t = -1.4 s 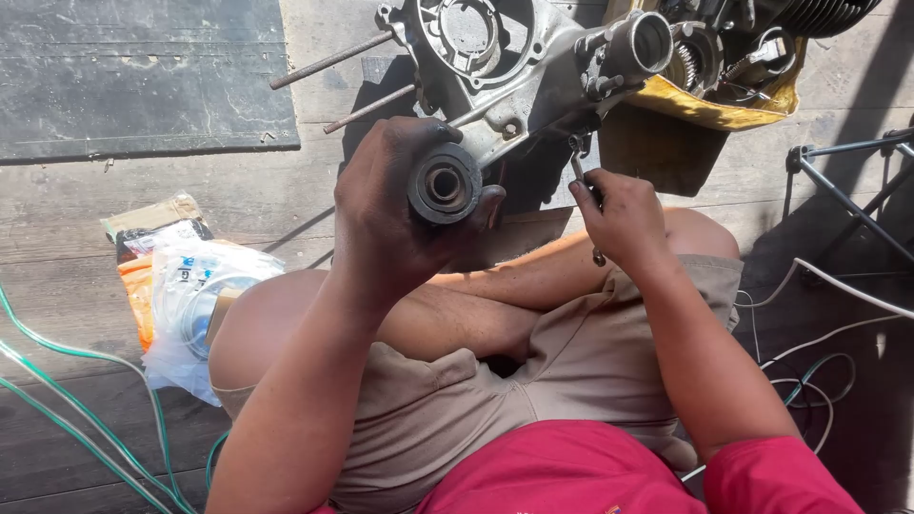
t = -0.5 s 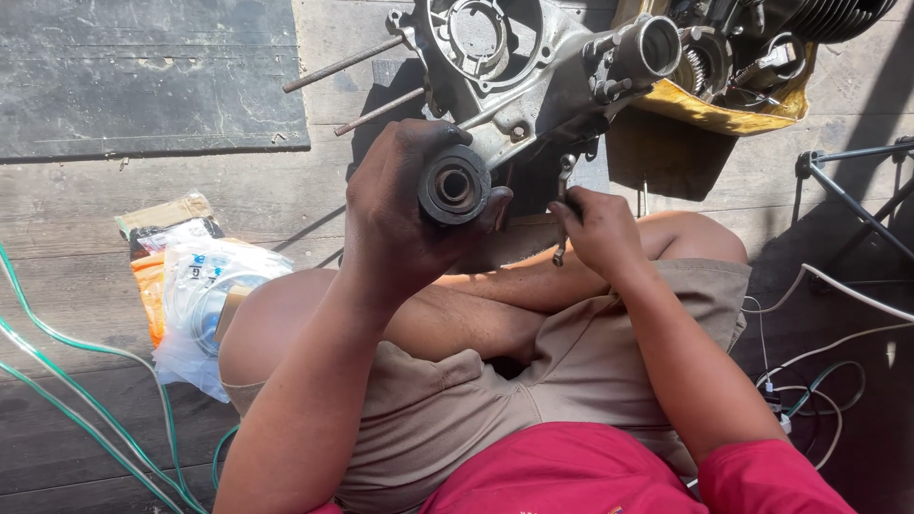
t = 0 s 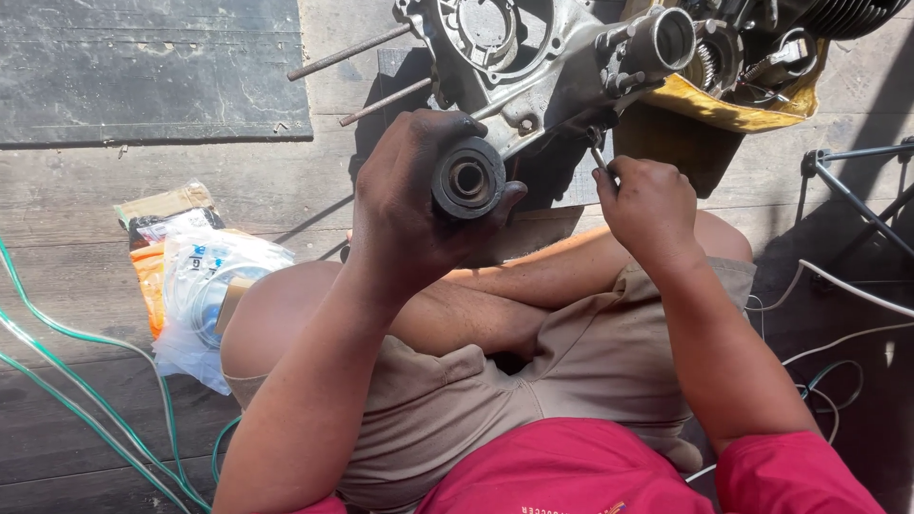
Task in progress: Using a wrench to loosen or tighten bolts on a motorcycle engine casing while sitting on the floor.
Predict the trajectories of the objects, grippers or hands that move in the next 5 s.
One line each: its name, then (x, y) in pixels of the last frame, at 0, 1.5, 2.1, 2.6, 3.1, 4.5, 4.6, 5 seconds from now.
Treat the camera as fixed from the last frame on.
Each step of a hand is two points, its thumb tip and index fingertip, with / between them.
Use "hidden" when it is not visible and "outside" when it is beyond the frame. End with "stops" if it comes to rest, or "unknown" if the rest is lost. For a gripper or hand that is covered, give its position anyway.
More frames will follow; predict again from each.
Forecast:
metal ring wrench: (610, 180) (582, 175) (570, 198) (596, 197) (606, 187) (572, 181) (560, 206) (610, 184)
right hand: (603, 175)/(617, 183) (578, 174)/(580, 178) (564, 197)/(574, 187) (586, 182)/(596, 183) (597, 179)/(608, 181) (572, 188)/(577, 189) (559, 207)/(559, 197) (598, 183)/(607, 179)

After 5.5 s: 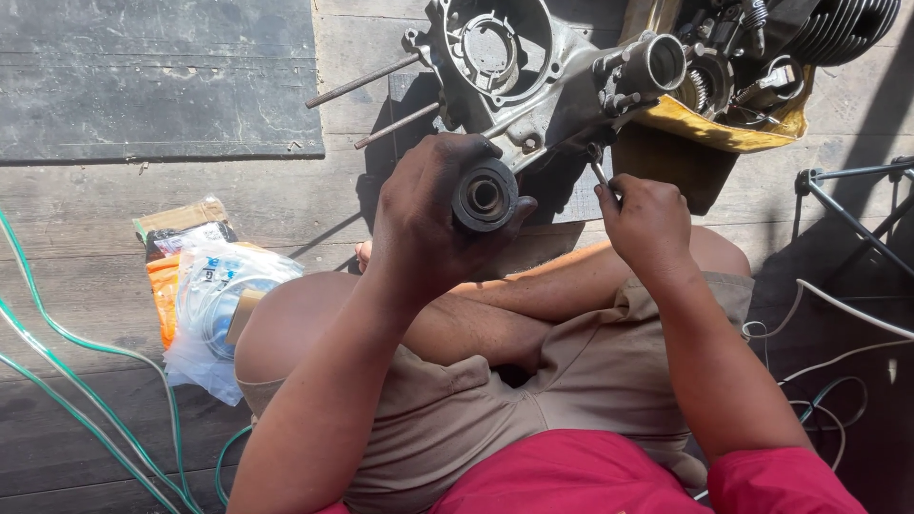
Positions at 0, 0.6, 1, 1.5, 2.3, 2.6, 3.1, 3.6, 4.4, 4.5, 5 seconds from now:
metal ring wrench: (611, 196) (595, 209) (609, 205) (614, 199) (577, 212) (600, 205) (587, 195) (596, 207) (580, 196) (575, 196) (599, 205)
right hand: (603, 190)/(615, 198) (587, 204)/(592, 203) (598, 195)/(609, 199) (603, 190)/(615, 197) (571, 212)/(581, 209) (592, 198)/(601, 198) (577, 195)/(590, 202) (590, 202)/(599, 206) (577, 199)/(583, 201) (573, 199)/(577, 202) (590, 200)/(597, 202)

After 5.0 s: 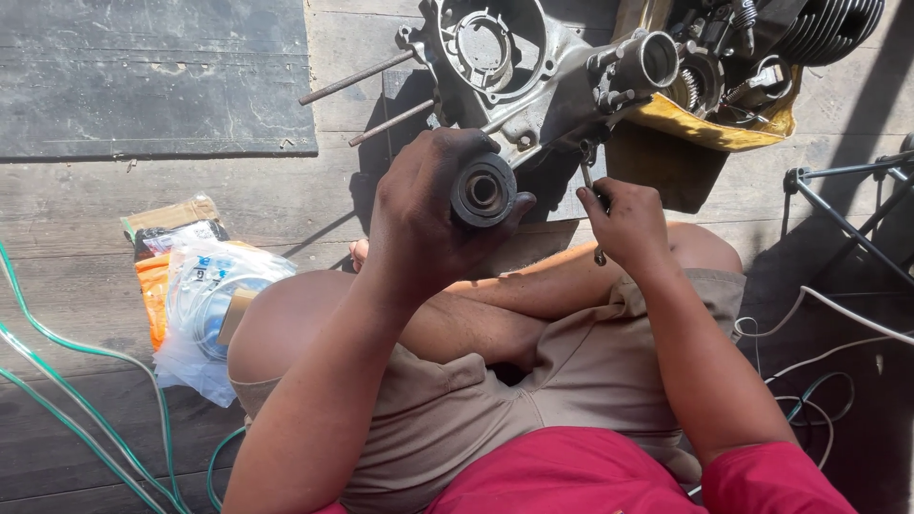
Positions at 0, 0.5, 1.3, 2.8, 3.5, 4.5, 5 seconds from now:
metal ring wrench: (593, 198) (597, 193) (597, 199) (622, 178) (595, 184) stops
right hand: (583, 193)/(591, 195) (588, 190)/(602, 196) (588, 194)/(596, 190) (614, 180)/(626, 185) (594, 191)/(598, 177) (594, 197)/(603, 173) (589, 173)/(604, 168)

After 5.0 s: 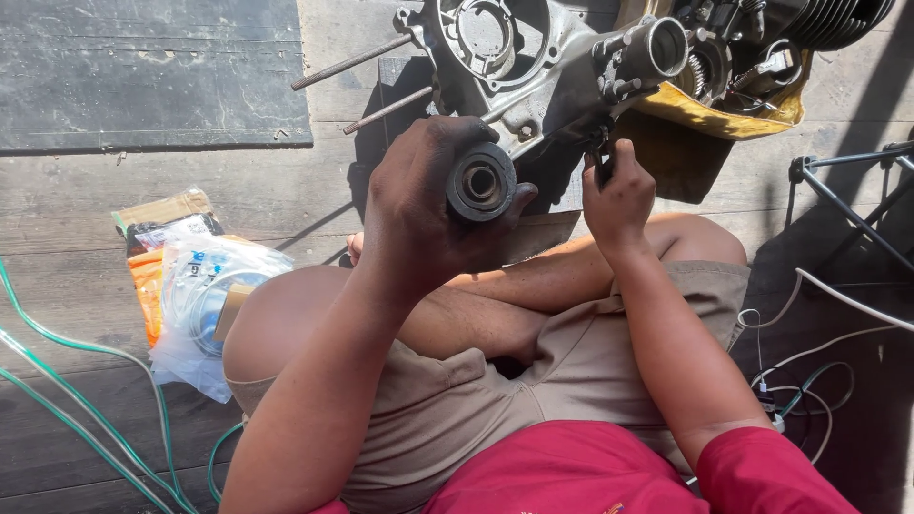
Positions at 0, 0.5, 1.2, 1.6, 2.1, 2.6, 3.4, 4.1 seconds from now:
metal ring wrench: (597, 174) (597, 179) (583, 183) (582, 181) (581, 183) (564, 191) (616, 178) (614, 180)
silver engine casing: (517, 99) (513, 99) (519, 102) (519, 102) (522, 101) (535, 106) (516, 110) (518, 112)
right hand: (592, 163)/(609, 157) (590, 164)/(599, 166) (583, 169)/(595, 148) (596, 147)/(624, 128) (595, 157)/(609, 131) (556, 187)/(562, 170) (612, 183)/(616, 166) (608, 181)/(612, 168)

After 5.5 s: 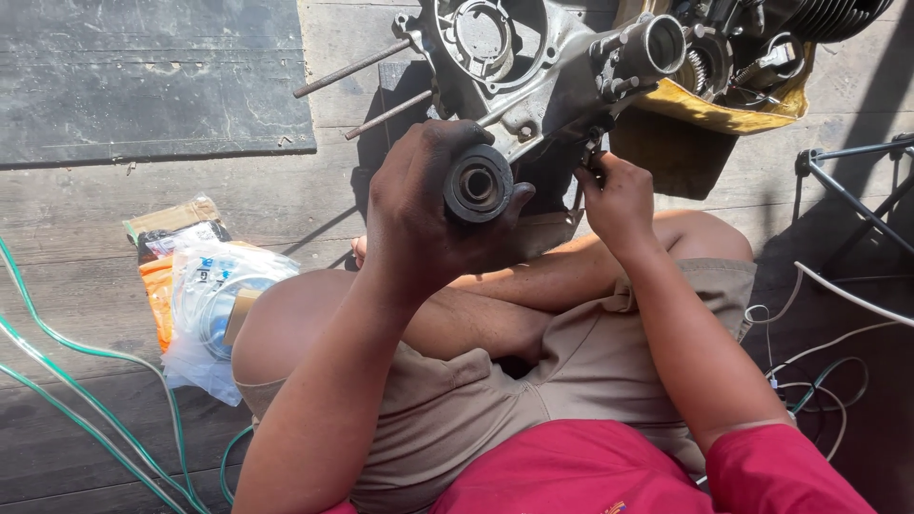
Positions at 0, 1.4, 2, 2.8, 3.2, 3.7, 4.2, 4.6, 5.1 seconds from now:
metal ring wrench: (583, 178) (590, 180) (595, 191) (575, 179) (596, 194) (606, 177) (609, 173) (569, 187) (605, 176)
silver engine casing: (516, 99) (504, 98) (500, 100) (508, 101) (506, 100) (497, 102) (495, 99) (521, 98) (507, 97)
right hand: (581, 175)/(585, 172) (582, 181)/(590, 175) (586, 180)/(592, 177) (570, 175)/(576, 178) (587, 184)/(593, 186) (594, 174)/(608, 183) (599, 168)/(614, 179) (565, 190)/(574, 194) (597, 172)/(605, 167)

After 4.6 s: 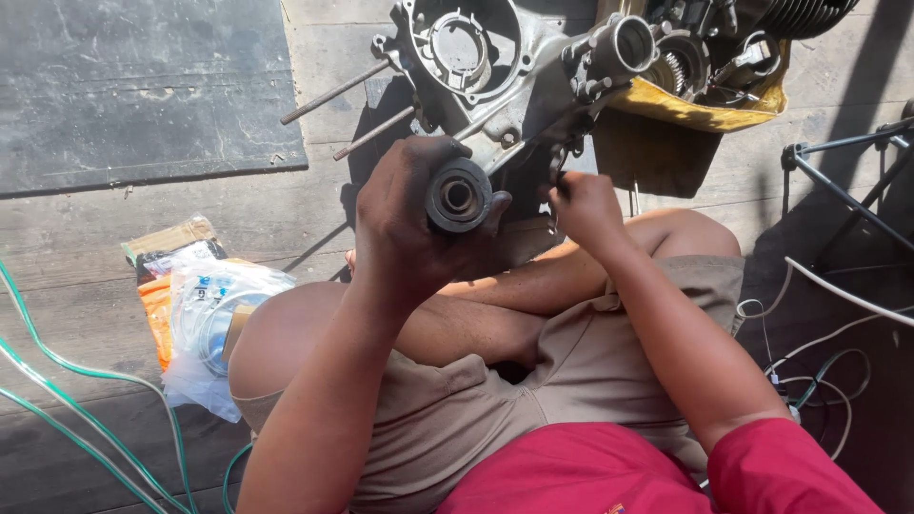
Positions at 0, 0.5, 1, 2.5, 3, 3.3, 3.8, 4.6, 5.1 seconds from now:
metal ring wrench: (556, 190) (589, 178) (588, 174) (586, 170) (564, 185) (556, 204) (589, 186) (560, 186) (583, 205)
silver engine casing: (497, 107) (483, 107) (464, 107) (475, 95) (500, 109) (496, 106) (475, 106) (474, 115) (469, 122)
right hand: (551, 193)/(561, 196) (581, 175)/(588, 169) (580, 170)/(593, 169) (578, 165)/(584, 165) (561, 183)/(566, 188) (551, 197)/(554, 192) (577, 180)/(586, 178) (556, 182)/(560, 179) (571, 189)/(576, 187)

